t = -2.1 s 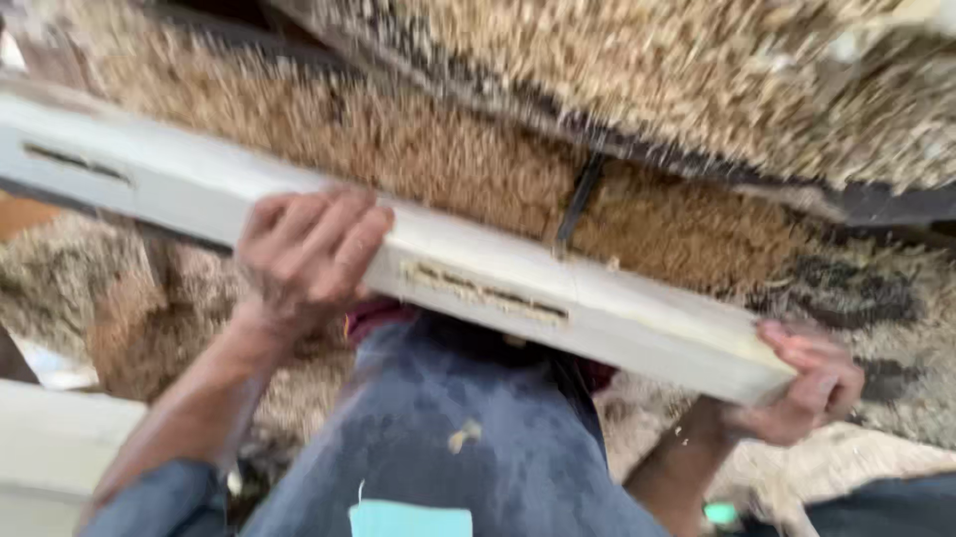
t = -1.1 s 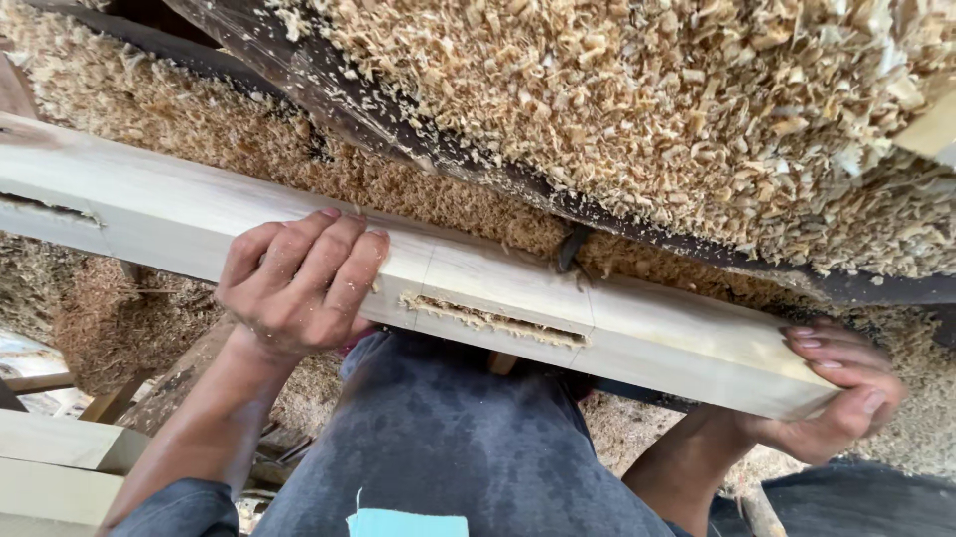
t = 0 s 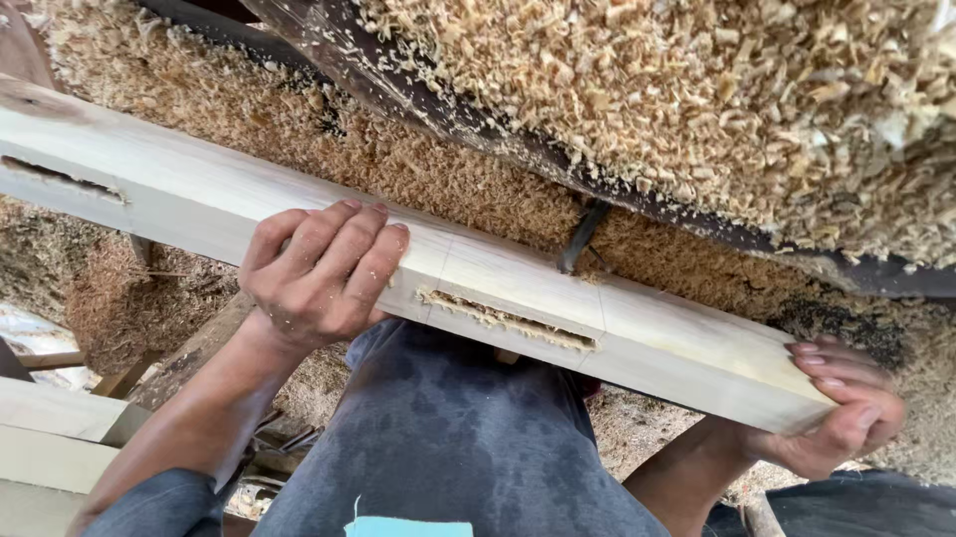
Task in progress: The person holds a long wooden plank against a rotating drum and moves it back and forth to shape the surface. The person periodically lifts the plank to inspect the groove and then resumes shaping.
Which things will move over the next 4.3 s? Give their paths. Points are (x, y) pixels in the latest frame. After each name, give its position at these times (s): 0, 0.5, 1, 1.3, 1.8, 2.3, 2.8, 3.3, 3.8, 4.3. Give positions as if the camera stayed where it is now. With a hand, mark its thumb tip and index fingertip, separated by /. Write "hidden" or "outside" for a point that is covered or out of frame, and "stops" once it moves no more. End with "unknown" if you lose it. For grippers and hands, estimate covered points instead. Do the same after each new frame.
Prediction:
long pale wooden plank with slots: (415, 272) (428, 276) (410, 292) (425, 269) (435, 256) (431, 299) (434, 277) (444, 270) (440, 291) (445, 294)
left hand: (403, 254)/(399, 217) (399, 244)/(404, 218) (435, 308)/(398, 249) (403, 275)/(402, 229) (394, 232)/(408, 210) (416, 269)/(407, 247) (400, 252)/(409, 236) (395, 238)/(408, 228) (350, 219)/(347, 214) (362, 235)/(356, 213)
right hand: (858, 416)/(830, 387) (766, 412)/(884, 397) (845, 450)/(815, 422) (845, 442)/(821, 409) (862, 425)/(859, 394) (861, 428)/(837, 407) (790, 454)/(836, 418) (835, 417)/(862, 403) (866, 471)/(841, 438) (770, 465)/(868, 447)

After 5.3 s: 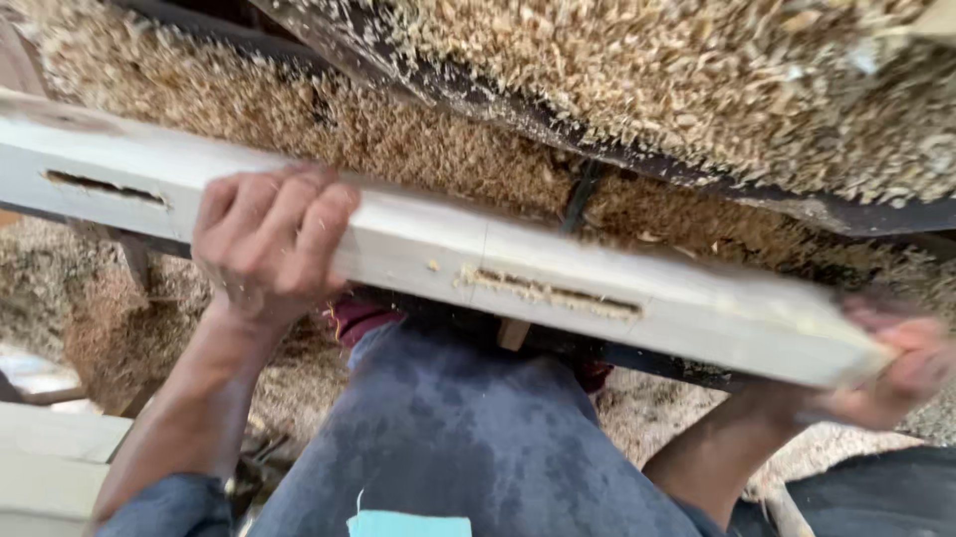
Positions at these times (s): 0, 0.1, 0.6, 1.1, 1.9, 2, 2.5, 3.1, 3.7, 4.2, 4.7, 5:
long pale wooden plank with slots: (445, 251) (442, 272) (440, 248) (446, 251) (453, 265) (454, 277) (461, 259) (451, 281) (465, 279) (474, 273) (464, 273) (465, 259)
left hand: (351, 186)/(353, 179) (354, 210)/(350, 194) (378, 235)/(351, 197) (347, 197)/(352, 192) (383, 217)/(373, 201) (372, 221)/(371, 208) (383, 240)/(369, 182) (360, 225)/(361, 214) (388, 236)/(383, 201) (378, 204)/(390, 193) (388, 233)/(385, 206) (388, 234)/(387, 204)
right hand: (824, 361)/(878, 347) (811, 383)/(866, 366) (771, 386)/(855, 364) (820, 395)/(917, 358) (800, 417)/(876, 378) (854, 419)/(892, 382) (800, 416)/(892, 357) (826, 367)/(877, 356) (790, 424)/(856, 378) (831, 402)/(916, 370) (784, 435)/(871, 420) (800, 420)/(925, 390)

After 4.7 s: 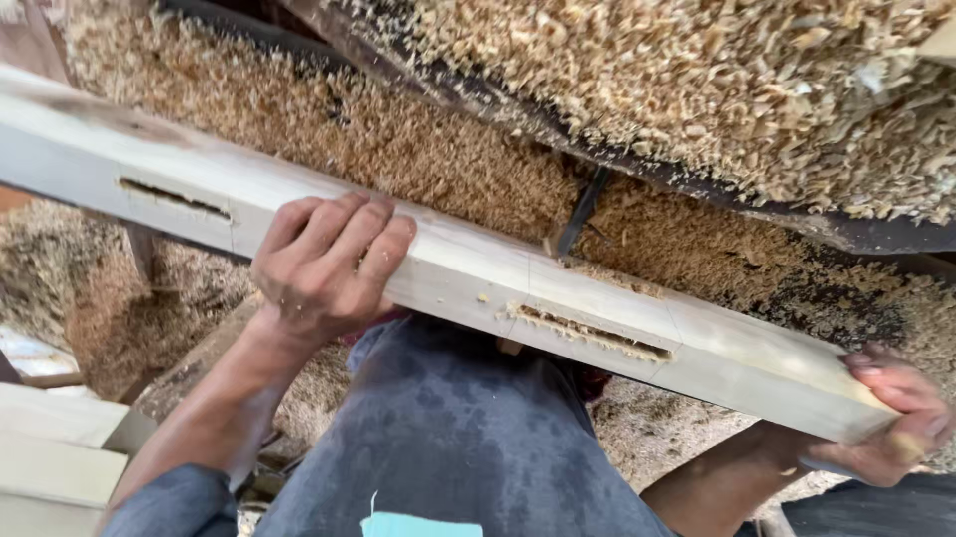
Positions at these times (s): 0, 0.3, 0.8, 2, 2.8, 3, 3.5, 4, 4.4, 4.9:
long pale wooden plank with slots: (475, 276) (475, 263) (480, 277) (479, 284) (489, 264) (482, 294) (494, 277) (492, 282) (501, 278) (488, 269)
left hand: (406, 236)/(402, 211) (405, 236)/(403, 209) (403, 209)/(412, 197) (404, 230)/(413, 215) (430, 241)/(418, 209) (413, 234)/(420, 217) (416, 233)/(425, 217) (414, 222)/(426, 213) (421, 213)/(428, 203) (429, 234)/(423, 219)
right hand: (784, 436)/(867, 419) (799, 421)/(918, 391) (805, 417)/(898, 378) (869, 394)/(906, 375) (880, 357)/(917, 334) (857, 407)/(896, 379) (868, 414)/(908, 382) (881, 416)/(917, 380) (896, 416)/(930, 379) (911, 424)/(927, 382)

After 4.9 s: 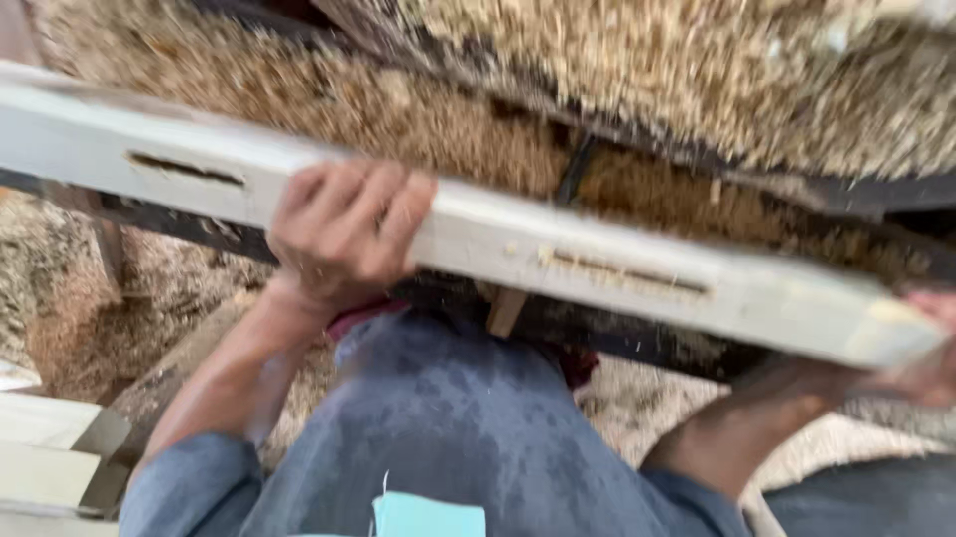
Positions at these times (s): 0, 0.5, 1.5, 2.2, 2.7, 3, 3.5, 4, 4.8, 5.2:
long pale wooden plank with slots: (485, 236) (480, 238) (468, 217) (439, 203) (425, 189) (422, 170) (406, 222) (401, 200) (449, 222) (490, 234)
left hand: (428, 192)/(420, 177) (417, 158)/(402, 141) (412, 162)/(389, 153) (343, 144)/(338, 140) (310, 138)/(310, 140) (331, 149)/(305, 133) (302, 126)/(298, 131) (312, 163)/(291, 151) (381, 159)/(378, 157) (460, 196)/(454, 179)
right hand: (898, 370)/(910, 330) (874, 344)/(893, 307) (863, 346)/(862, 341) (815, 305)/(871, 318) (816, 318)/(845, 300) (819, 306)/(838, 283) (803, 293)/(804, 283) (845, 327)/(807, 307) (879, 350)/(887, 332) (747, 356)/(829, 303)

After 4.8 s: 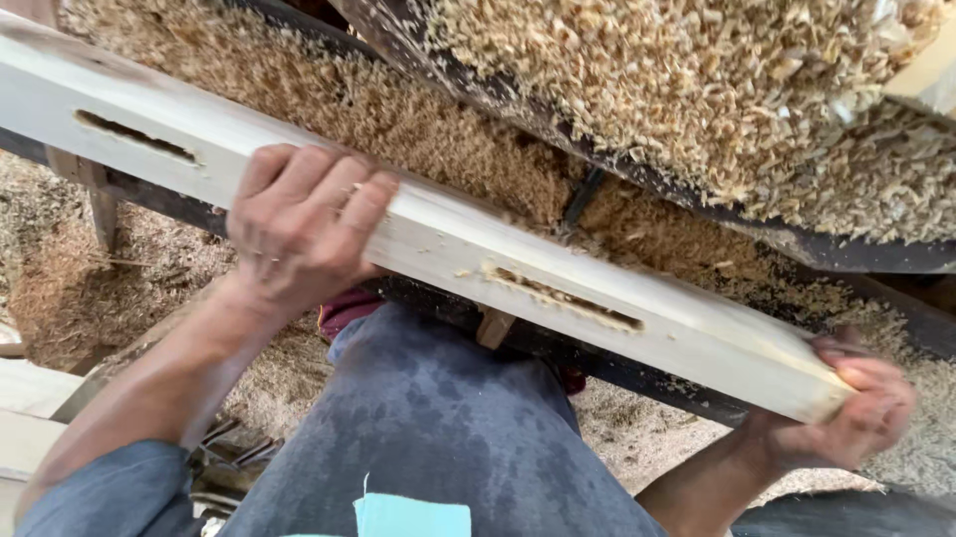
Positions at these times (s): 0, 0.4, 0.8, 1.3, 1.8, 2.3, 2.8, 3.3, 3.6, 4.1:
long pale wooden plank with slots: (445, 242) (483, 256) (493, 253) (484, 258) (450, 235) (419, 202) (416, 221) (483, 248) (492, 234) (431, 244)
left hand: (385, 177)/(383, 175) (457, 219)/(453, 202) (472, 213)/(475, 191) (450, 205)/(460, 190) (407, 199)/(413, 180) (364, 176)/(333, 150) (369, 173)/(367, 167) (501, 211)/(493, 195) (501, 235)/(507, 207) (445, 226)/(433, 197)
right hand: (845, 401)/(855, 384) (722, 395)/(802, 351) (748, 336)/(787, 314) (723, 338)/(769, 318) (662, 331)/(731, 314) (624, 306)/(701, 278) (654, 340)/(719, 313) (720, 355)/(776, 340) (722, 356)/(782, 341) (640, 319)/(703, 301)

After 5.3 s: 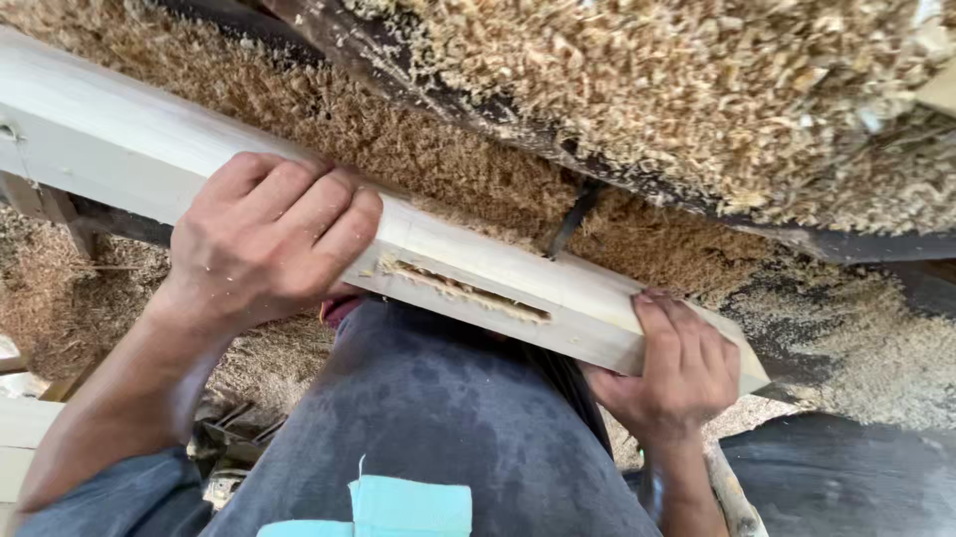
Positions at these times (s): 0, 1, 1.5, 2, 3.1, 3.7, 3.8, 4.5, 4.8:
long pale wooden plank with slots: (381, 242) (300, 238) (308, 253) (288, 234) hidden hidden hidden hidden hidden
left hand: (369, 212)/(359, 202) (433, 296)/(413, 292) (430, 356)/(425, 345) (408, 379)/(408, 361) (316, 320)/(323, 309) (314, 303)/(335, 292) (174, 344)/(222, 312) (129, 424)/(131, 395) (102, 462)/(100, 418)
right hand: (587, 341)/(649, 313) (648, 379)/(706, 352) (598, 455)/(648, 398) (663, 433)/(712, 368) (216, 250)/(192, 201) (91, 333)/(57, 220) (49, 348)/(20, 241) outside outside

